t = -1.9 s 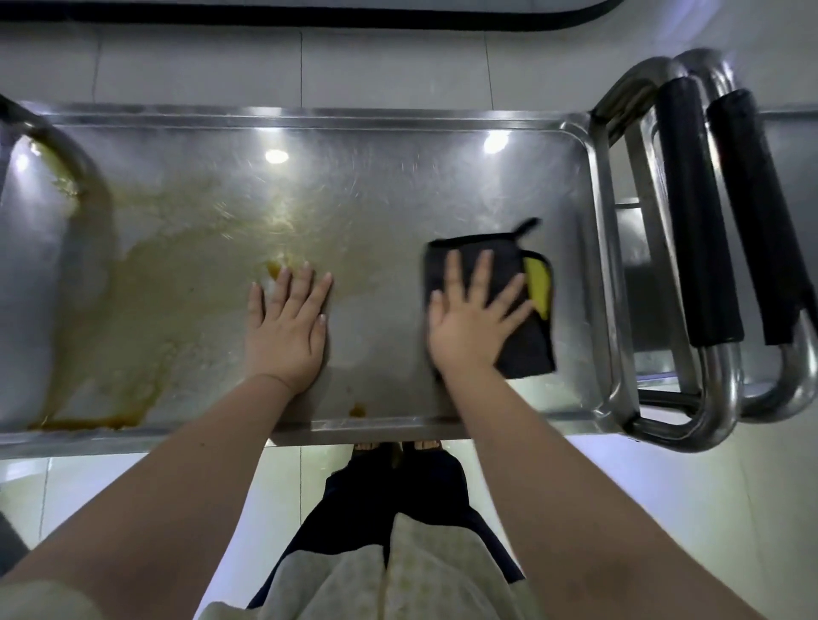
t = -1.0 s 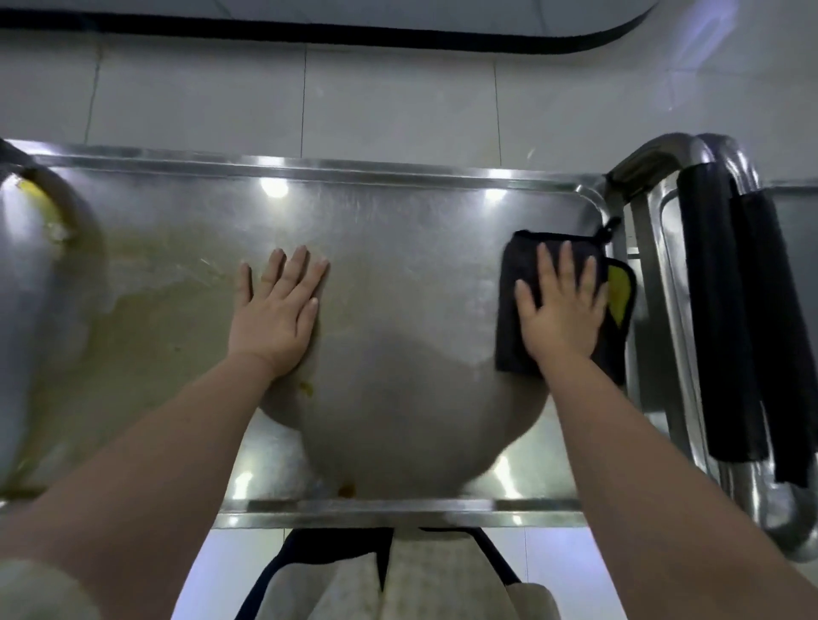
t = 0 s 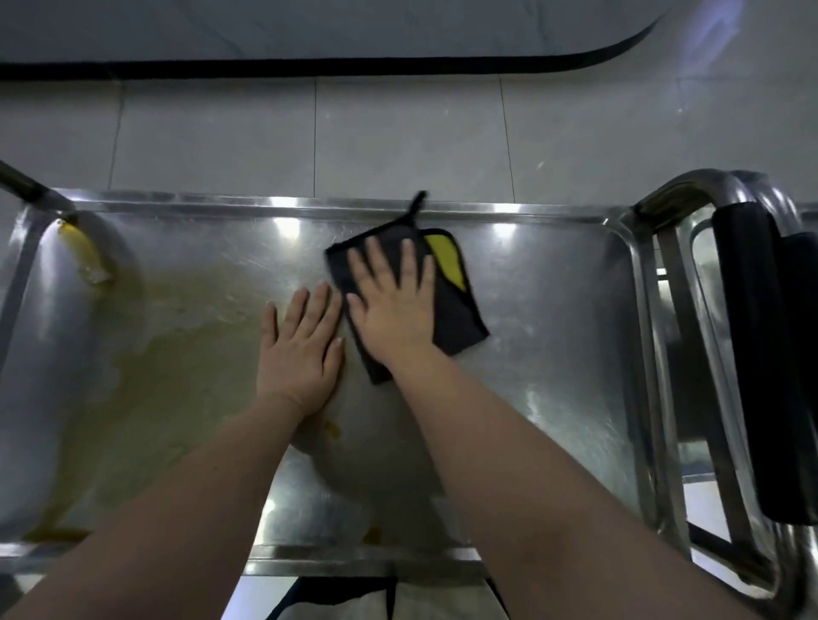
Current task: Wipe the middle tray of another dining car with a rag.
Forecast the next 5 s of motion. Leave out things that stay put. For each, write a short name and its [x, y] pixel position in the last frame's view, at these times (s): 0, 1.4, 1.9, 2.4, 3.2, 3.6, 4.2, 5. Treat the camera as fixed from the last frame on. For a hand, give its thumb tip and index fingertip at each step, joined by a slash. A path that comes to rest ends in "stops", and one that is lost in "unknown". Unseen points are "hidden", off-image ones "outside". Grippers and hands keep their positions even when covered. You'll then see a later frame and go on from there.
black and yellow rag: [405, 297] [437, 391] [450, 441] [504, 268] [522, 273] [540, 479] [588, 380] [564, 406]
left hand: [335, 337]/[334, 293] [344, 339]/[344, 297] [346, 337]/[345, 294] [346, 338]/[344, 294] [349, 339]/[344, 294] [350, 335]/[344, 291] [393, 334]/[390, 289] [392, 336]/[390, 290]
right hand: [355, 294]/[364, 252] [424, 437]/[386, 411] [418, 492]/[388, 452] [461, 263]/[472, 225] [481, 262]/[500, 226] [494, 475]/[501, 426] [547, 366]/[566, 327] [523, 397]/[538, 355]

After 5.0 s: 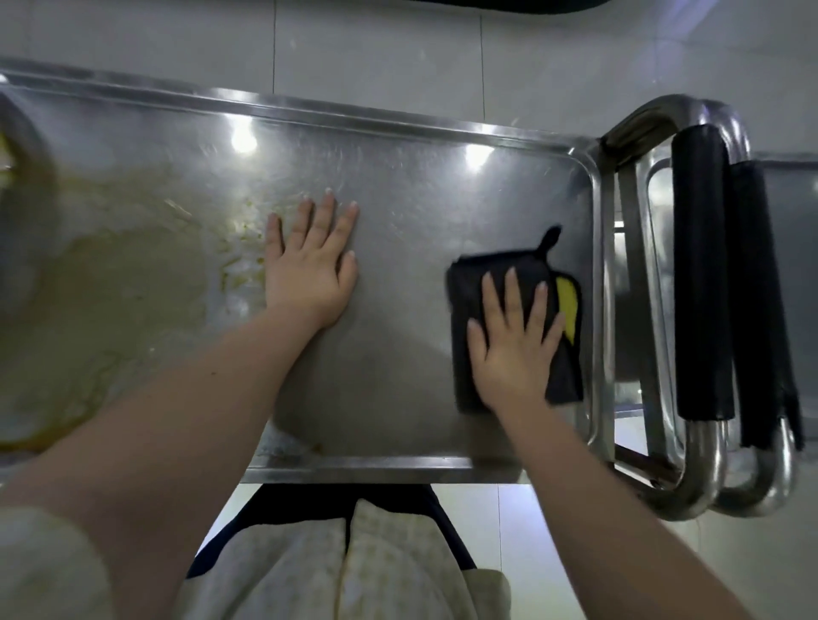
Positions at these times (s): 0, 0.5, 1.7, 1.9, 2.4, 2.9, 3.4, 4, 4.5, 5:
black and yellow rag: [514, 330] [502, 403] [367, 340] [178, 312] [246, 295] [232, 249] [418, 209] [307, 166] [231, 160] [107, 174]
left hand: [347, 255]/[347, 206] [189, 274]/[192, 229] [100, 287]/[109, 241] [90, 287]/[89, 236] [91, 230]/[104, 186] [81, 229]/[92, 182] [93, 228]/[95, 181] [95, 229]/[89, 181] [90, 228]/[66, 171] [142, 163]/[120, 111]
right hand: [476, 320]/[494, 281] [463, 391]/[480, 349] [338, 303]/[380, 279] [117, 304]/[142, 255] [198, 287]/[217, 241] [176, 238]/[196, 190] [385, 184]/[418, 159] [260, 160]/[280, 117] [180, 141]/[208, 99] [226, 182]/[241, 143]

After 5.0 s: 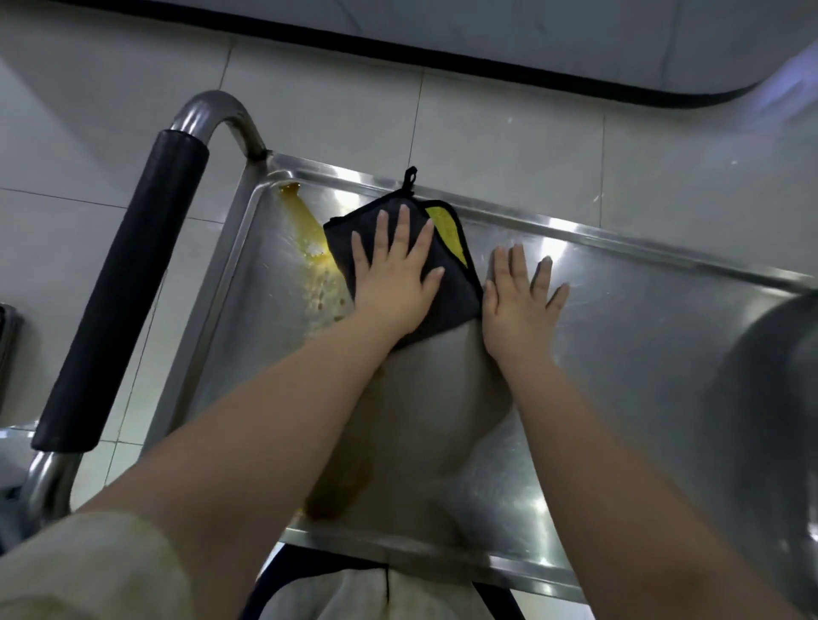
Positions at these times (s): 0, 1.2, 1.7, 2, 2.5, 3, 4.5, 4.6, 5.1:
black and yellow rag: [401, 268] [327, 232] [391, 235] [324, 222] [438, 281] [420, 337] [426, 393] [440, 394] [342, 429]
left hand: [437, 264]/[424, 218] [376, 239]/[364, 193] [433, 259]/[440, 212] [372, 234]/[367, 186] [480, 300]/[490, 256] [461, 362]/[465, 312] [471, 418]/[473, 365] [487, 419]/[488, 364] [386, 452]/[384, 397]
right hand: [492, 283]/[504, 249] [483, 284]/[500, 246] [485, 286]/[501, 247] [483, 283]/[500, 245] [493, 282]/[505, 247] [493, 376]/[505, 336] [506, 386]/[510, 346] [526, 415]/[532, 372] [522, 428]/[533, 384]

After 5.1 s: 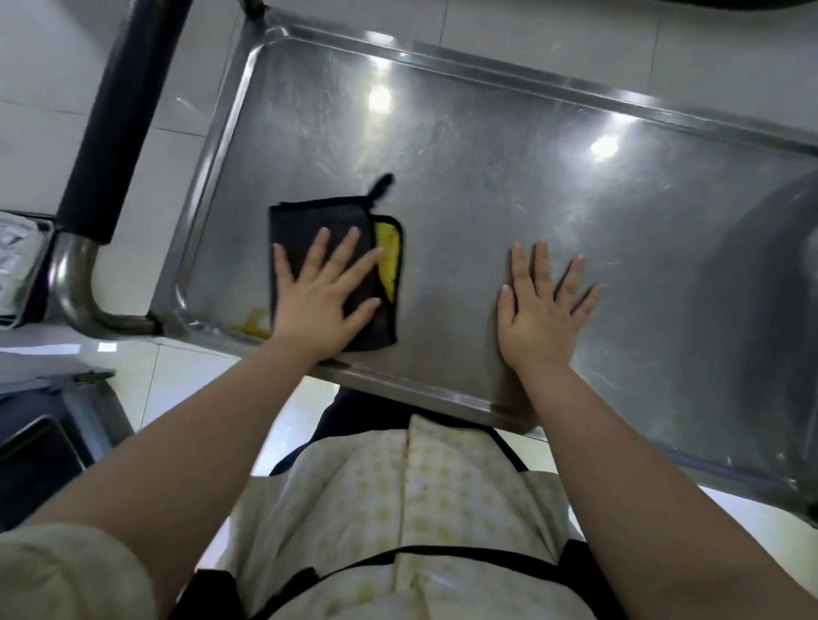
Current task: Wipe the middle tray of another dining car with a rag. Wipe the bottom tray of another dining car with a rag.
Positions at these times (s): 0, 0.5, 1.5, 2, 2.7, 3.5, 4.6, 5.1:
black and yellow rag: [334, 275] [389, 304] [446, 329] [241, 284] [359, 88] [474, 138] [480, 366] [453, 349]
left hand: [374, 300]/[374, 250] [433, 330]/[430, 280] [483, 366]/[487, 310] [288, 300]/[272, 250] [403, 113]/[401, 65] [512, 172]/[525, 123] [442, 375]/[430, 354] [392, 309]/[385, 304]
right hand: [508, 288]/[523, 247] [501, 295]/[518, 257] [507, 294]/[519, 254] [498, 283]/[514, 248] [479, 246]/[501, 205] [531, 277]/[549, 243] [491, 295]/[507, 257] [530, 349]/[564, 344]

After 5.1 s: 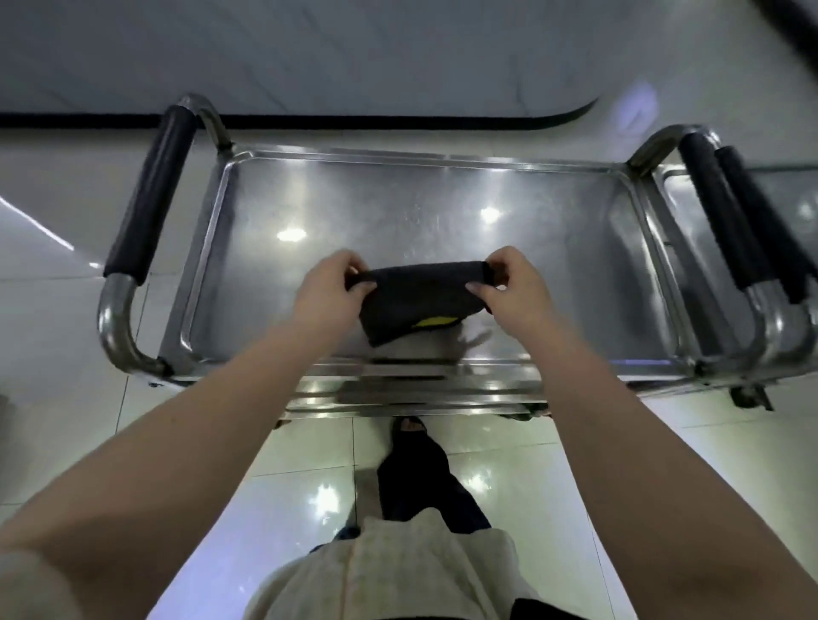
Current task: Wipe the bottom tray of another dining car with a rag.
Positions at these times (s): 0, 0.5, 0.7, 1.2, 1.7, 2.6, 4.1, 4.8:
black and yellow rag: [419, 298] [457, 437] [485, 464] [523, 380] [536, 375] [539, 342] [553, 305] [557, 321]
left hand: [371, 282]/[366, 276] [406, 407]/[410, 405] [443, 447]/[443, 442] [463, 370]/[474, 357] [447, 326]/[442, 302] [441, 322]/[442, 303] [426, 300]/[426, 282] [425, 300]/[424, 281]
right hand: [468, 284]/[486, 271] [518, 419]/[537, 417] [528, 450]/[540, 446] [515, 352]/[529, 329] [514, 358]/[524, 339] [516, 323]/[531, 310] [532, 293]/[540, 280] [537, 308]/[546, 295]

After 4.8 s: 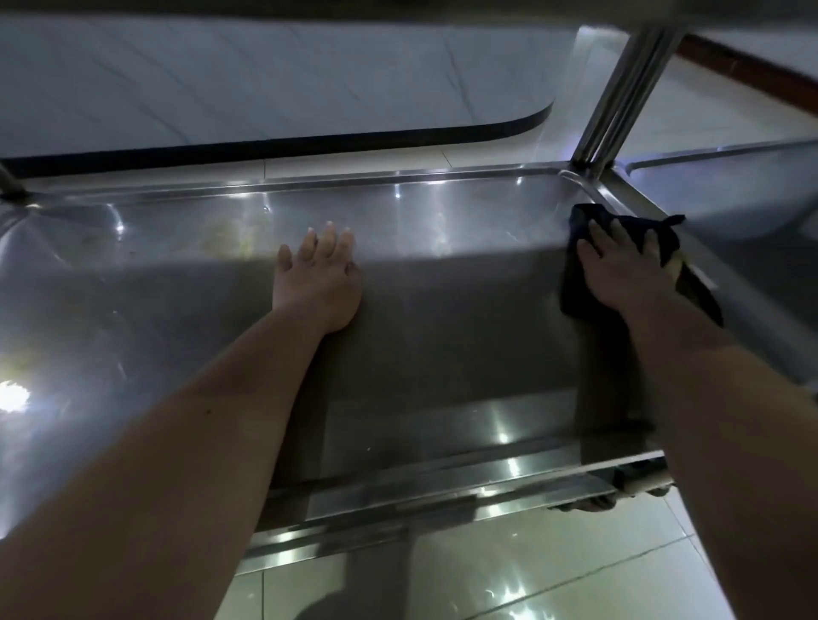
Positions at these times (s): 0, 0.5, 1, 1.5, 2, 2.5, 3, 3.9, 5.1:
black and yellow rag: [633, 268] [425, 293] [414, 269] [429, 245] [281, 292] [474, 324] [305, 373] [340, 348] [429, 331]
left hand: [348, 260]/[345, 227] [291, 244]/[297, 210] [202, 268]/[210, 238] [192, 268]/[197, 235] [193, 267]/[193, 233] [206, 279]/[198, 246] [168, 376]/[178, 329] [150, 385]/[161, 334] [297, 310]/[296, 273]
right hand: [585, 249]/[592, 228] [366, 274]/[369, 241] [356, 243]/[374, 214] [373, 231]/[382, 210] [198, 281]/[215, 247] [405, 292]/[430, 258] [213, 373]/[236, 320] [272, 351]/[267, 305] [356, 327]/[362, 283]

